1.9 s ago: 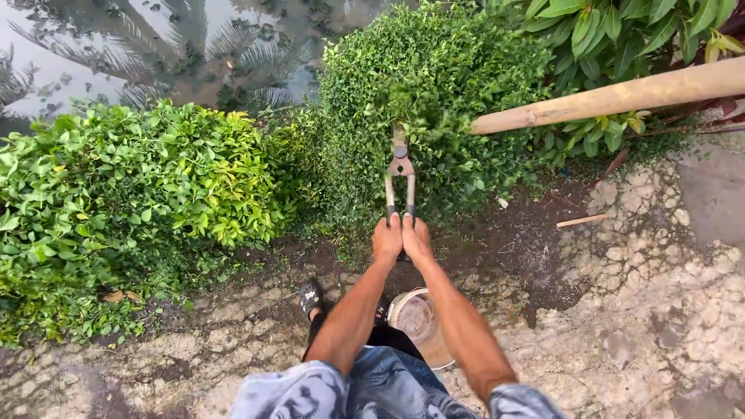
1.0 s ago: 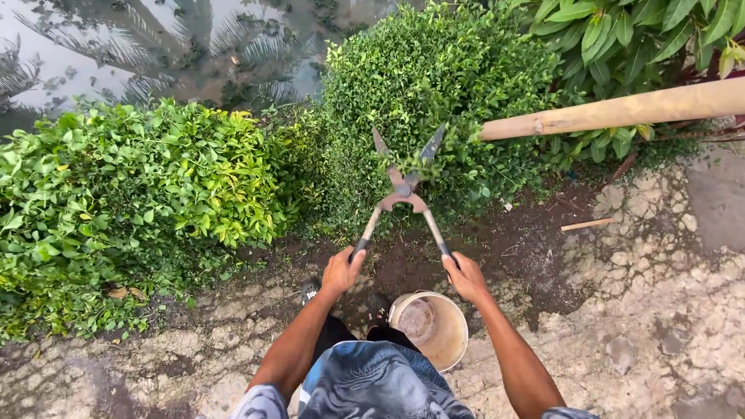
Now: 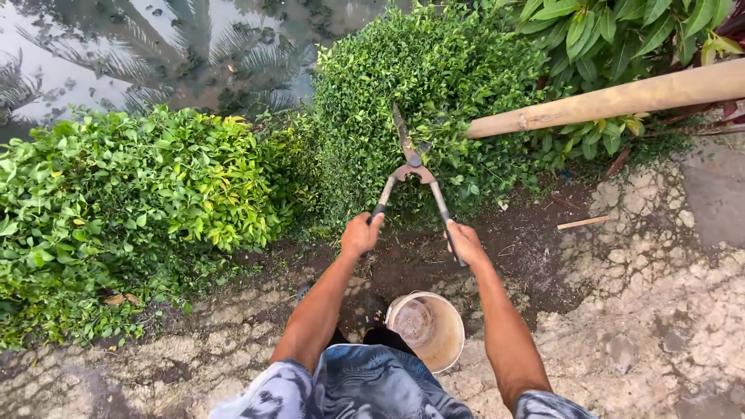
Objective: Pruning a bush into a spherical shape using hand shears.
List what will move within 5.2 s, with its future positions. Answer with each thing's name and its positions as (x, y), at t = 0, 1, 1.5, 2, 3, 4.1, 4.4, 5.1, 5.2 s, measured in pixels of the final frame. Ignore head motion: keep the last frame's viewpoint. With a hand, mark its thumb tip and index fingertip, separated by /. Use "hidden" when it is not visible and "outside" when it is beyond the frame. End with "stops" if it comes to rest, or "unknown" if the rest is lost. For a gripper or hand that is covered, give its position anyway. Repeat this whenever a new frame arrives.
rusty hedge shears with black grips: (413, 161) (418, 124) (420, 95) (414, 100) (402, 117) (437, 89) (435, 99) (414, 92) (413, 87)
left hand: (387, 216)/(378, 226) (403, 170)/(390, 178) (385, 134)/(370, 144) (385, 137)/(375, 148) (355, 141)/(347, 148) (408, 115)/(393, 129) (417, 129)/(402, 140) (401, 126)/(390, 139) (393, 123)/(382, 136)
right hand: (446, 219)/(441, 236) (418, 177)/(409, 191) (445, 146)/(439, 166) (423, 152)/(417, 167) (419, 170)/(413, 187) (437, 129)/(426, 144) (425, 140)/(415, 154) (416, 133)/(408, 150) (421, 130)/(414, 148)

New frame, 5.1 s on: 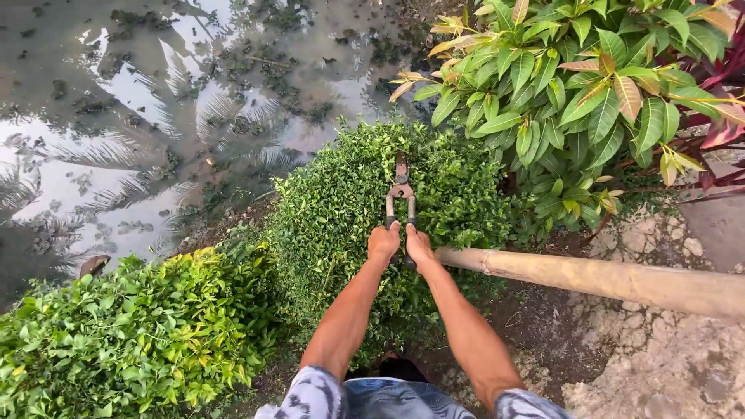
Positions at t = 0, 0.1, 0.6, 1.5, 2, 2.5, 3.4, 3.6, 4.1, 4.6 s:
rusty hedge shears with black grips: (402, 180) (399, 177) (392, 179) (366, 218) (399, 230) (409, 224) (399, 217) (394, 239) (406, 290) (392, 307)
left hand: (395, 222)/(387, 233) (385, 221)/(378, 231) (377, 228)/(371, 237) (337, 286)/(331, 290) (369, 289)/(359, 288) (384, 274)/(373, 274) (385, 280)/(376, 282) (358, 310)/(350, 306) (347, 377)/(338, 369) (342, 382)/(333, 381)
right hand: (412, 222)/(408, 240) (417, 220)/(413, 239) (405, 227)/(405, 242) (413, 277)/(414, 289) (436, 291)/(433, 306) (441, 277)/(436, 294) (410, 278)/(406, 290) (439, 303)/(440, 314) (453, 369)/(457, 374) (441, 364)/(444, 373)

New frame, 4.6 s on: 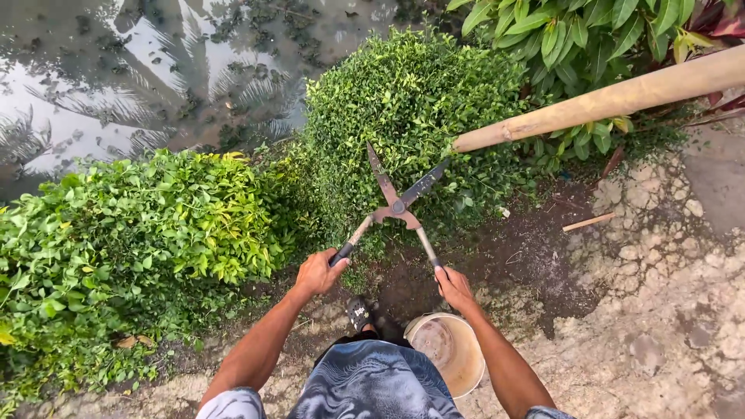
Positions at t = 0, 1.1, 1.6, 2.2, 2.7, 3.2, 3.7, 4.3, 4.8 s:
rusty hedge shears with black grips: (398, 207) (390, 216) (384, 199) (392, 199) (390, 220) (370, 237) (368, 222) (384, 232) (412, 203)
left hand: (347, 261)/(337, 265) (360, 284)/(348, 283) (360, 267)/(348, 270) (366, 269)/(356, 274) (366, 297)/(356, 298) (356, 308)/(346, 315) (367, 296)/(362, 304) (356, 303)/(346, 307) (383, 271)/(370, 275)
right hand: (437, 267)/(438, 281) (426, 275)/(427, 287) (419, 256)/(419, 270) (425, 259)/(426, 275) (422, 284)/(422, 295) (416, 288)/(423, 295) (409, 278)/(415, 287) (418, 294)/(420, 302) (450, 260)/(452, 274)

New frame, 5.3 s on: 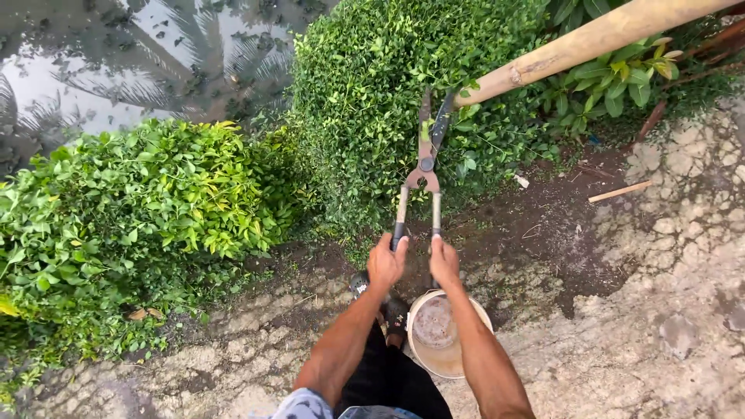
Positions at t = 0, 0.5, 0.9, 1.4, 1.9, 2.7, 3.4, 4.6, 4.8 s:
rusty hedge shears with black grips: (426, 164) (426, 128) (429, 132) (431, 128) (390, 187) (411, 218) (429, 192) (456, 142) (465, 139)
left hand: (405, 237)/(394, 244) (392, 188)/(381, 192) (398, 198)/(388, 207) (402, 203)/(392, 211) (365, 256)/(355, 257) (351, 264)/(342, 258) (378, 242)/(364, 243) (418, 201)/(405, 203) (423, 194)/(410, 192)
right hand: (438, 234)/(432, 251) (438, 194)/(431, 216) (442, 200)/(436, 220) (441, 204)/(437, 222) (388, 253)/(380, 269) (405, 287)/(396, 303) (409, 254)/(396, 266) (460, 209)/(446, 230) (480, 203)/(469, 227)

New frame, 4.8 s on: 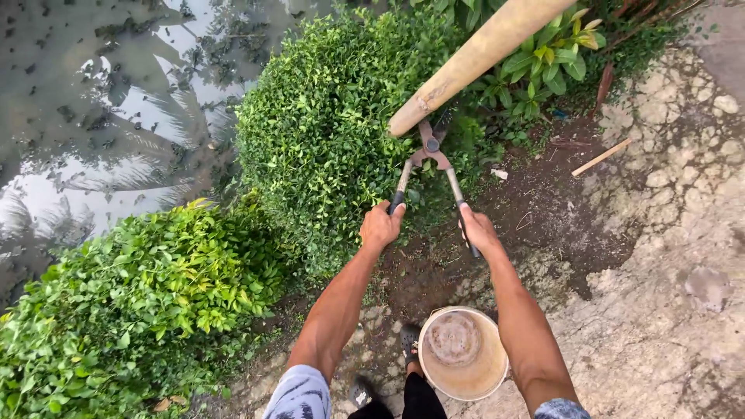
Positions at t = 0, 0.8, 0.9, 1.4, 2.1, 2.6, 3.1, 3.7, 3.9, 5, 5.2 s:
rusty hedge shears with black grips: (432, 144) (435, 211) (430, 219) (429, 168) (441, 162) (407, 229) (366, 171) (374, 142) (383, 136) (391, 129) (387, 123)
left hand: (404, 208)/(392, 208) (387, 271)/(377, 269) (383, 276)/(374, 276) (411, 218)/(395, 221) (423, 217)/(407, 221) (355, 291)/(350, 288) (324, 237)/(318, 242) (332, 181)/(325, 180) (348, 178)/(342, 179) (374, 174)/(368, 181) (357, 171)/(353, 177)
right hand: (464, 202)/(460, 228) (452, 280)/(443, 298) (443, 287)/(433, 305) (417, 219)/(401, 230) (430, 218)/(413, 229) (432, 298)/(432, 316) (387, 242)/(386, 262) (378, 200)/(372, 218) (383, 190)/(377, 208) (393, 178)/(384, 195) (400, 178)/(398, 198)

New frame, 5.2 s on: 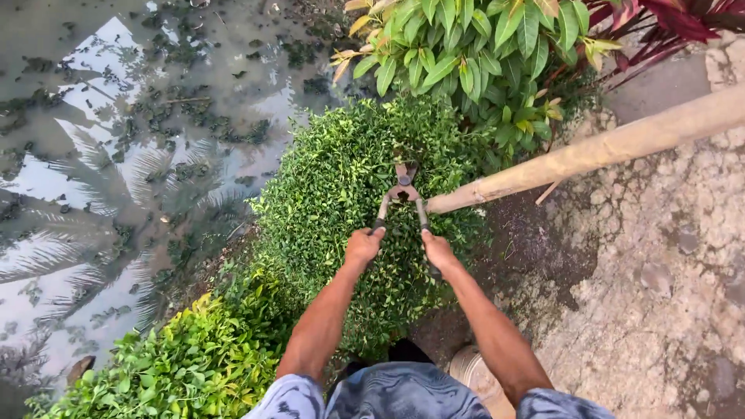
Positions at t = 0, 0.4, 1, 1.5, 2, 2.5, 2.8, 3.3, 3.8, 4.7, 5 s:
rusty hedge shears with black grips: (404, 180) (404, 170) (402, 156) (392, 179) (417, 171) (410, 168) (410, 160) (404, 158) (398, 149) (388, 156) (379, 151)
left hand: (382, 232)/(374, 236) (394, 213)/(385, 223) (383, 193)/(374, 207) (353, 223)/(344, 229) (391, 203)/(375, 213) (377, 201)/(363, 208) (393, 189)/(377, 201) (375, 195)/(365, 206) (395, 182)/(384, 196) (365, 199)/(360, 211) (367, 185)/(361, 202)
right hand: (424, 232)/(423, 251) (416, 212)/(415, 229) (422, 192)/(421, 211) (414, 234)/(413, 252) (423, 221)/(415, 236) (422, 219)/(417, 236) (413, 197)/(407, 212) (430, 201)/(426, 219) (404, 180)/(401, 195) (413, 198)/(413, 216) (403, 172)/(403, 190)

